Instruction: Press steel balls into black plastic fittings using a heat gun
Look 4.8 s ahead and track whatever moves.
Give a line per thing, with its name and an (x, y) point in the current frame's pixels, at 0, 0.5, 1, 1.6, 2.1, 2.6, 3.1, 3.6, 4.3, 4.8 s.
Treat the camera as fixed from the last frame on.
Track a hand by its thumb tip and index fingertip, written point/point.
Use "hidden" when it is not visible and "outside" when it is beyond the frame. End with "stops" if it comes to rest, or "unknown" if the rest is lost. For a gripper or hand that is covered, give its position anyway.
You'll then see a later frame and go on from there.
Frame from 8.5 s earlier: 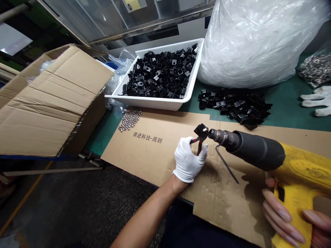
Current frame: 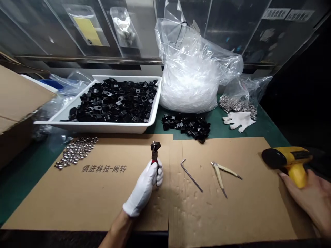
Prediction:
yellow heat gun: (294, 169) (268, 159) stops
red and black pliers: (155, 158) (165, 176) (167, 186) (170, 188) (173, 190) (176, 189) (174, 186) (175, 186) (173, 189) (172, 188)
black plastic fitting: (156, 146) (170, 160) (177, 172) (182, 176) (184, 177) (186, 174) (181, 169) (181, 168) (182, 175) (183, 178)
metal hex key: (190, 176) (185, 171) (203, 168) (198, 179) (197, 183) (199, 180) (192, 173) (192, 172) (195, 176) (196, 179)
small steel insert: (155, 145) (170, 159) (178, 172) (186, 177) (188, 179) (189, 175) (184, 168) (184, 167) (185, 173) (186, 177)
left hand: (157, 161)/(161, 168) (168, 180)/(169, 169) (171, 189)/(172, 185) (174, 192)/(173, 188) (179, 195)/(175, 188) (179, 193)/(179, 193) (176, 187)/(177, 194) (178, 187)/(179, 194) (176, 193)/(175, 193) (174, 194)/(172, 191)

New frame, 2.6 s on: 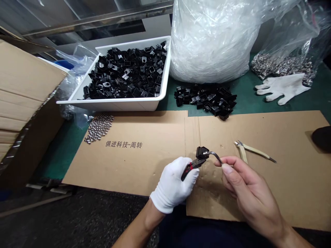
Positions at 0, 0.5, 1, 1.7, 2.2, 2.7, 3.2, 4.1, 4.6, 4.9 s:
red and black pliers: (191, 166) (189, 163) (191, 163) (188, 166) (187, 165) (184, 166) (182, 165) (134, 107) (143, 104) (185, 153)
black plastic fitting: (202, 152) (197, 147) (197, 146) (198, 152) (199, 156) (198, 158) (195, 156) hidden hidden hidden
metal hex key: (218, 158) (211, 151) (210, 151) (213, 155) (215, 158) (216, 160) (215, 158) (213, 160) (211, 153) (211, 155)
small steel insert: (206, 153) (200, 146) (200, 144) (201, 151) (202, 155) (203, 158) (203, 159) (204, 157) (206, 151) (206, 160)
left hand: (195, 170)/(194, 169) (192, 165)/(193, 171) (195, 165)/(195, 171) (192, 170)/(190, 169) (190, 170)/(187, 167) (187, 170)/(182, 169) (185, 169)/(183, 167) (139, 109)/(138, 112) (141, 117)/(141, 110) (177, 162)/(178, 158)
right hand: (225, 168)/(217, 165) (216, 160)/(209, 158) (214, 160)/(207, 157) (220, 164)/(211, 160) (222, 164)/(208, 165) (222, 162)/(211, 167) (220, 159)/(211, 166) (218, 162)/(212, 169) (219, 155)/(209, 162) (216, 159)/(211, 165)

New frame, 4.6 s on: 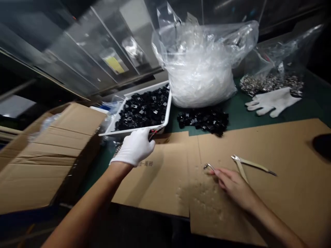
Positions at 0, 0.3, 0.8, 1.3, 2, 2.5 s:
red and black pliers: (154, 132) (188, 170) (198, 182) stops
metal hex key: (213, 169) (213, 171) (219, 177) (215, 176) stops
small steel insert: (205, 167) (207, 176) stops
left hand: (152, 141)/(152, 136) (182, 178)/(182, 174) (190, 192)/(190, 186) (192, 195)/(192, 187) (190, 191)/(189, 186) (190, 191)/(190, 186)
right hand: (216, 170)/(211, 178) (214, 174)/(213, 181) (221, 181)/(217, 180) (217, 180)/(215, 187) (217, 179)/(213, 182) (216, 180)/(213, 182)

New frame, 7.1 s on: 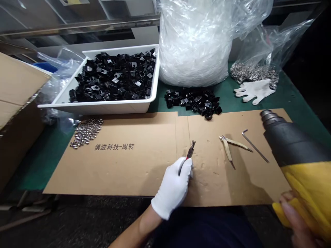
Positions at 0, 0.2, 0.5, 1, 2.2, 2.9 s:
yellow heat gun: hidden (278, 183) (253, 167) (250, 166) stops
red and black pliers: (188, 156) (183, 149) (181, 146) stops
small steel insert: (193, 143) (188, 136) (186, 133) stops
left hand: (190, 160)/(192, 174) (184, 150)/(187, 161) (183, 147)/(185, 158) stops

